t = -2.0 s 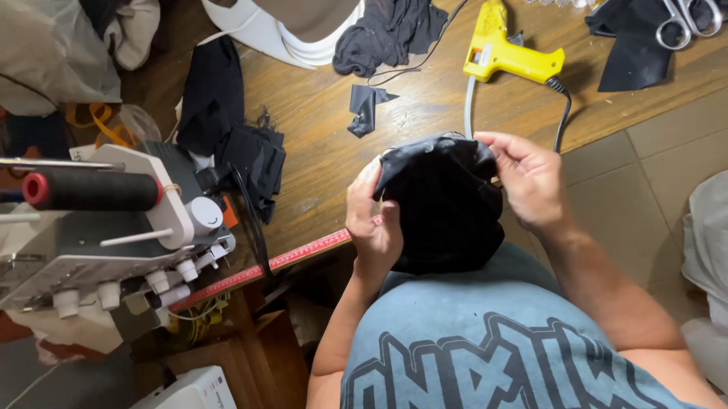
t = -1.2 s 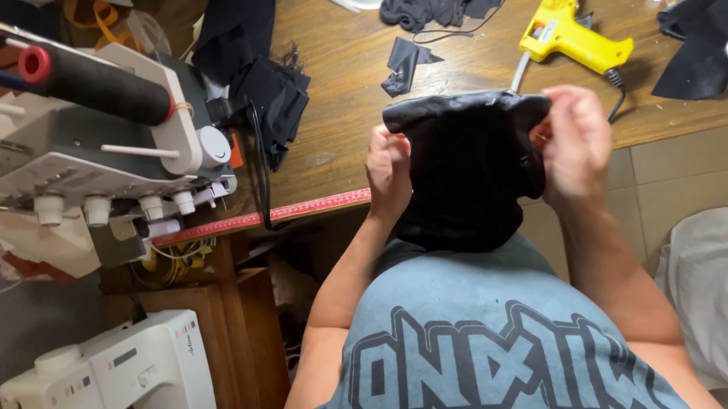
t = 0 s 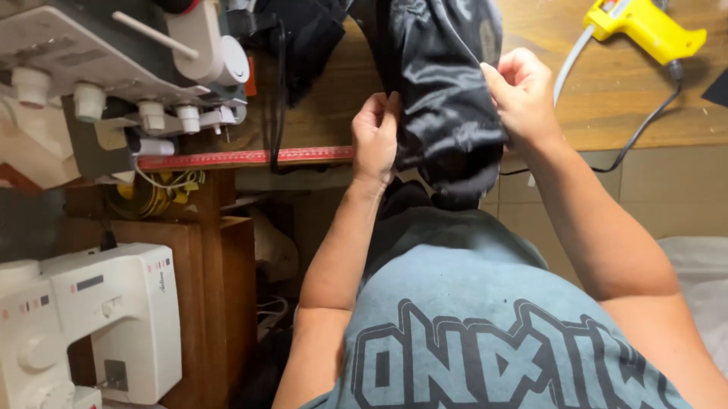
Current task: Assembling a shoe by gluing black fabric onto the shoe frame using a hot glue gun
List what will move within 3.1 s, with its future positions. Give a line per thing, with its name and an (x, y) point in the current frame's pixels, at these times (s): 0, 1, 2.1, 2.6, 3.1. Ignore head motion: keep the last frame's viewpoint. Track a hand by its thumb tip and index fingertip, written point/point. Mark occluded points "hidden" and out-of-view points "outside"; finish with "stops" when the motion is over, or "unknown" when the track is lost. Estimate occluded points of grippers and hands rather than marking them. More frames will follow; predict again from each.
gray sneaker with black satin fabric cover: (444, 97) (414, 81) (425, 75) (425, 77) (430, 78)
left hand: (394, 96)/(396, 113) (396, 95)/(394, 85) (424, 97)/(413, 77) (404, 74)/(397, 82) (407, 117)/(393, 76)
right hand: (482, 63)/(499, 80) (492, 56)/(489, 59) (475, 46)/(475, 53) (463, 81)/(470, 59) (449, 113)/(463, 86)

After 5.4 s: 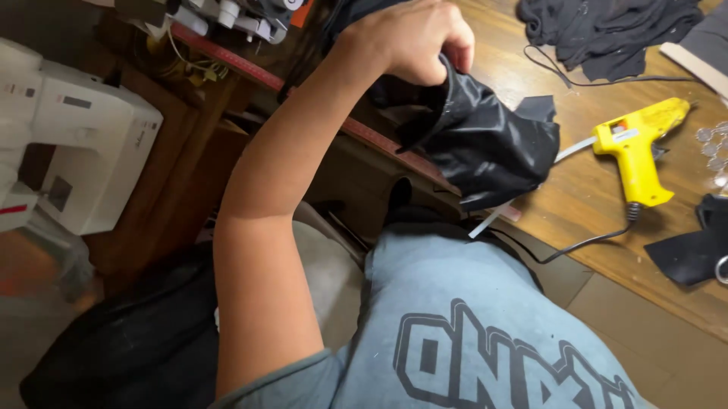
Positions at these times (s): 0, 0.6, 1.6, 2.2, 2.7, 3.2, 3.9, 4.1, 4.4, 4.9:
gray sneaker with black satin fabric cover: (466, 127) (417, 137) (435, 129) (433, 130) (444, 129) (452, 98) (450, 138) (440, 147) (439, 152) (448, 139)
left hand: (431, 64)/(462, 75) (414, 151)/(387, 106) (386, 126)/(407, 109) (381, 118)/(402, 118) (387, 127)/(392, 125) (400, 111)/(413, 106) (391, 128)/(405, 100) (387, 151)/(395, 122) (381, 166)/(385, 140) (497, 172)/(531, 100)
right hand: (650, 167)/(619, 175) (444, 120)/(434, 111) (405, 143)/(414, 138) (399, 148)/(410, 148) (445, 189)/(448, 180) (537, 167)/(541, 150) (534, 174)/(572, 140) (516, 177)/(561, 135) (510, 169)/(560, 126) (519, 166)/(516, 173)

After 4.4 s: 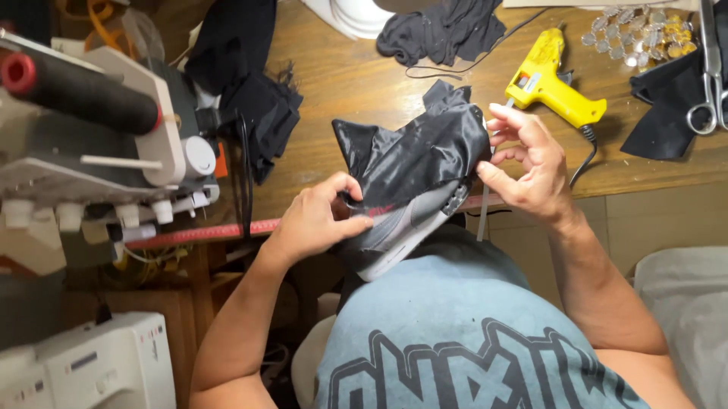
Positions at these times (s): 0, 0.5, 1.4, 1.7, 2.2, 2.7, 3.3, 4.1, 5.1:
gray sneaker with black satin fabric cover: (409, 184) (410, 170) (416, 172) (412, 167) (418, 169) (410, 170) (407, 165) (413, 161) (420, 169)
left hand: (369, 224)/(358, 199) (469, 173)/(458, 103) (430, 153)/(438, 143) (454, 168)/(452, 131) (433, 150)/(447, 137) (457, 162)/(467, 154) (454, 167)/(465, 162) (453, 164)/(467, 158) (449, 148)/(455, 133)
right hand: (478, 162)/(495, 106) (484, 156)/(486, 163) (503, 153)/(500, 157) (497, 159)/(492, 161) (480, 171)/(501, 138) (502, 149)/(511, 126) (479, 158)/(484, 143) (485, 126)/(482, 122) (471, 126)/(466, 113)

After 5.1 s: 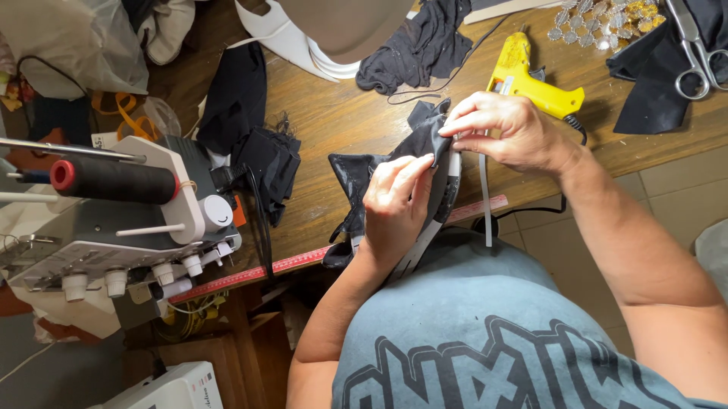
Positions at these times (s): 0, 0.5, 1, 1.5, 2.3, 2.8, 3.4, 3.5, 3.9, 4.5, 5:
left hand: (429, 167)/(430, 153) (435, 182)/(435, 149) (441, 182)/(446, 180) (438, 183)/(441, 186) (411, 153)/(409, 140) (389, 147)/(394, 140) (399, 154)/(399, 142) (403, 155)/(405, 138) (404, 155)/(418, 149) (415, 151)/(423, 143) (446, 175)/(456, 173)
right hand: (449, 143)/(441, 132) (452, 152)/(449, 144) (457, 158)/(452, 152) (467, 147)/(458, 139) (441, 130)/(440, 127) (436, 139)/(440, 137) (433, 130)/(439, 130) (435, 122)/(437, 129) (441, 136)/(434, 125) (435, 137)/(435, 129) (458, 143)/(448, 136)

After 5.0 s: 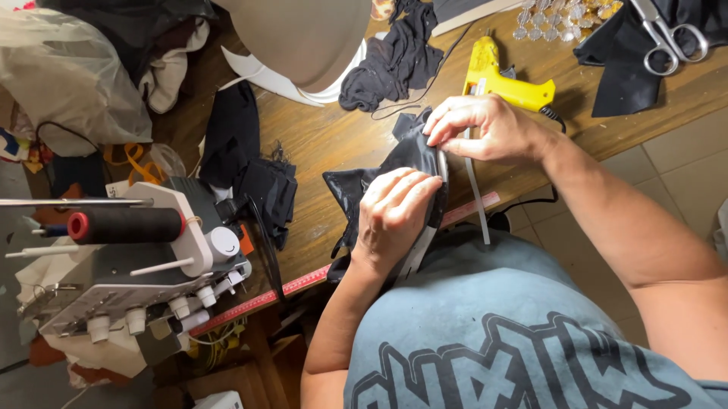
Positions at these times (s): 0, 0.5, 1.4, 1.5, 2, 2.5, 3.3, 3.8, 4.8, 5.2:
yellow hot glue gun: (496, 80) (496, 80) (491, 79) (494, 75) (518, 152) (506, 133) (504, 131) (509, 174) (542, 169) (565, 162)
left hand: (432, 179)/(440, 176) (439, 192)/(442, 189) (419, 184)/(425, 189) (422, 186)/(424, 183) (412, 186)/(415, 178) (405, 184)/(407, 175) (404, 184)/(406, 176) (403, 185)/(406, 175) (423, 191)/(430, 194) (426, 178)/(428, 161)
right hand: (442, 147)/(430, 142) (443, 147)/(431, 143) (507, 113)/(511, 62) (522, 102)/(517, 56) (519, 188)/(514, 177) (502, 163)/(516, 167) (499, 163)/(521, 173) (513, 209)/(509, 199) (527, 198)/(530, 189) (549, 187)/(540, 167)

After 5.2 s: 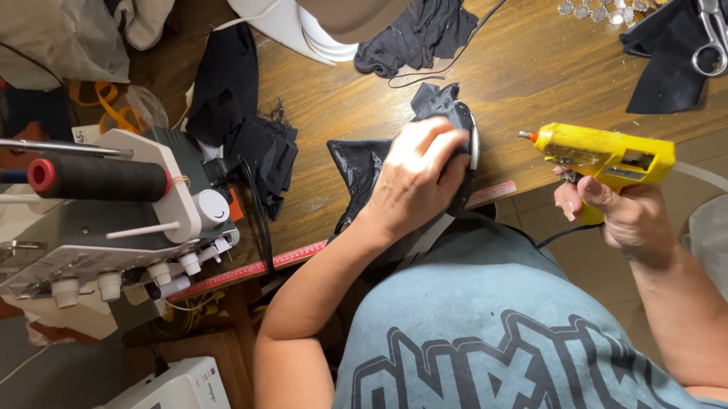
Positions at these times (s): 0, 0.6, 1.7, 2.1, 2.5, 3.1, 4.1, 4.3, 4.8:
gray sneaker with black satin fabric cover: (412, 180) (412, 175) (414, 182) (413, 174) (417, 180) (414, 174) (425, 134) (423, 130) (425, 139)
yellow hot glue gun: (605, 157) (606, 155) (593, 171) (599, 168) (604, 169) (623, 193) (603, 162) (634, 155) (533, 238)
left hand: (457, 160)/(464, 141) (457, 163)/(463, 157) (451, 132)/(450, 94) (453, 180)/(445, 124) (434, 232)/(385, 172) (423, 222)/(395, 209) (381, 175)/(379, 167) (388, 158)/(388, 158) (369, 190)/(392, 184)
right hand: (583, 182)/(573, 160) (586, 182)/(574, 159) (569, 187)/(557, 204) (570, 193)/(558, 197) (575, 199)/(559, 188) (587, 229)/(562, 208) (579, 192)/(589, 192) (590, 175)/(596, 166) (505, 260)/(496, 239)

